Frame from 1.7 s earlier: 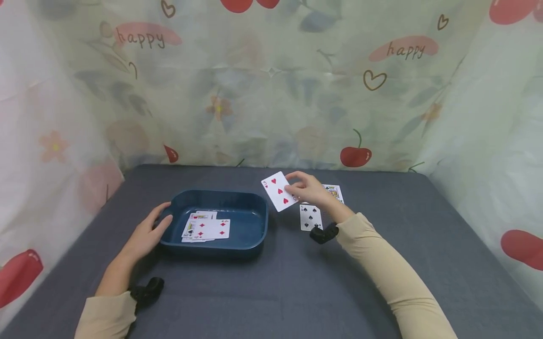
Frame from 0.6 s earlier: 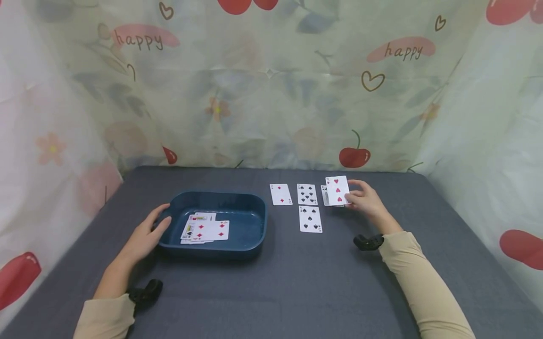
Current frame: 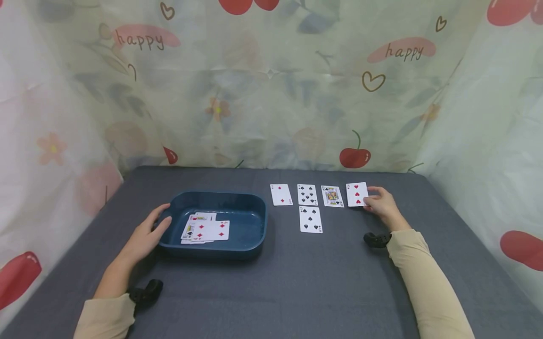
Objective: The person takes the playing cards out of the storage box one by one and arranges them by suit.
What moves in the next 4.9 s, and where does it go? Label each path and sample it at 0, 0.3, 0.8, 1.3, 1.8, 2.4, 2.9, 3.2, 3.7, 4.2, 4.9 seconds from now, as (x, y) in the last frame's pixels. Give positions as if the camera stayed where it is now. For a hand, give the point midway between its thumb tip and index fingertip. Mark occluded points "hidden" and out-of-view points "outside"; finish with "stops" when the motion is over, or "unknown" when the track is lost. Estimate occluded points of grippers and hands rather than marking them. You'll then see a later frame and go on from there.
four of diamonds card: (211, 230) (211, 230) (211, 230) (211, 230) (211, 230) (211, 230) (211, 230) (211, 230) (212, 231) (207, 225) (208, 206)
right hand: (362, 193) (363, 195) (365, 194) (324, 184) (265, 187) (220, 197) (211, 211) (213, 220) (218, 225) (214, 213) (219, 198)

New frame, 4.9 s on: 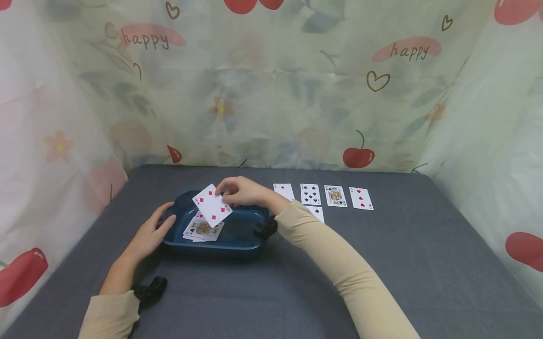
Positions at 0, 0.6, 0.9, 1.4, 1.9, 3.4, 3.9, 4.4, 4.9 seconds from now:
four of diamonds card: (212, 205) (231, 199) (245, 197) (273, 194) (289, 199) (286, 217) stops
right hand: (222, 197) (241, 193) (254, 192) (280, 189) (297, 195) (294, 213) (295, 213) (296, 206) (268, 197)

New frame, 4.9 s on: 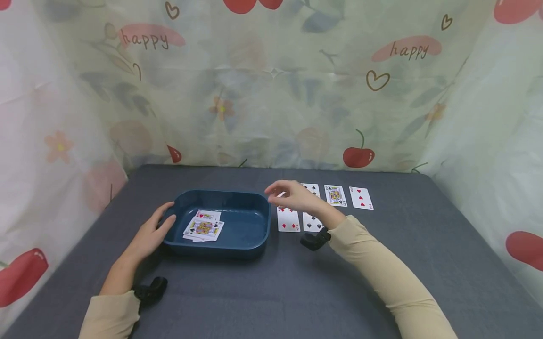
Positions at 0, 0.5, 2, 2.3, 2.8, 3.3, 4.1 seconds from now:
king of spades card: (204, 228) (204, 228) (204, 228) (204, 227) (204, 231) (204, 223) (241, 204)
right hand: (268, 197) (235, 196) (210, 218) (209, 221) (212, 223) (212, 213) (245, 200)

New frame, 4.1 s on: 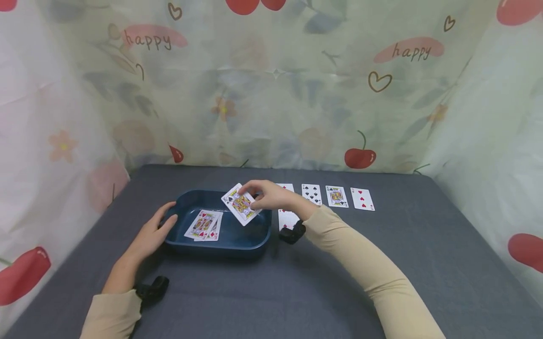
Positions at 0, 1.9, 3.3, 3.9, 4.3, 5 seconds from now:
king of spades card: (242, 204) (315, 229) (321, 250) stops
right hand: (246, 200) (317, 221) (318, 244) (317, 245) (311, 231) (271, 207)

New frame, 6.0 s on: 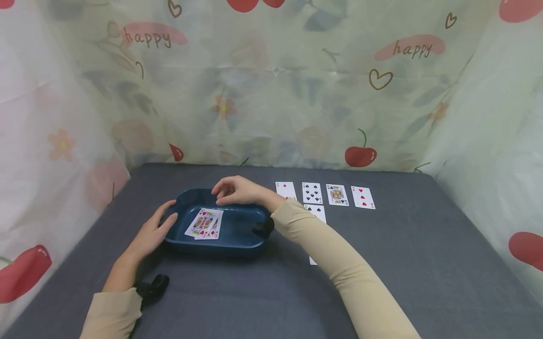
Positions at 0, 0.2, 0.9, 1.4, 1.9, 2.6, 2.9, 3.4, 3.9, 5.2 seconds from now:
king of hearts card: (203, 222) (203, 222) (203, 222) (204, 226) (213, 229) (219, 219) (220, 209) (233, 200) (256, 198) (342, 202)
right hand: (218, 198) (212, 203) (202, 213) (203, 218) (210, 223) (217, 209) (220, 198) (234, 187) (256, 184) (340, 191)

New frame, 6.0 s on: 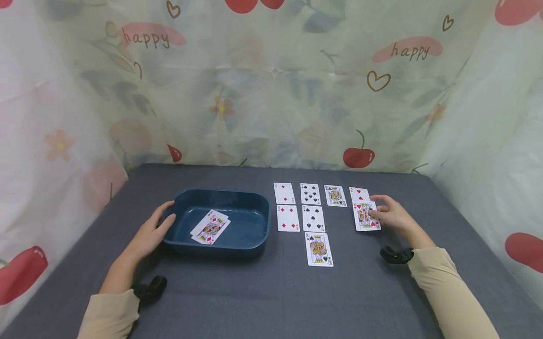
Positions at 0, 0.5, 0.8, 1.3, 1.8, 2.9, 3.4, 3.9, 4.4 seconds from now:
right hand: (365, 203) (370, 210) (372, 212) (349, 204) (285, 199) (210, 206) (207, 216) (213, 225) (217, 227)

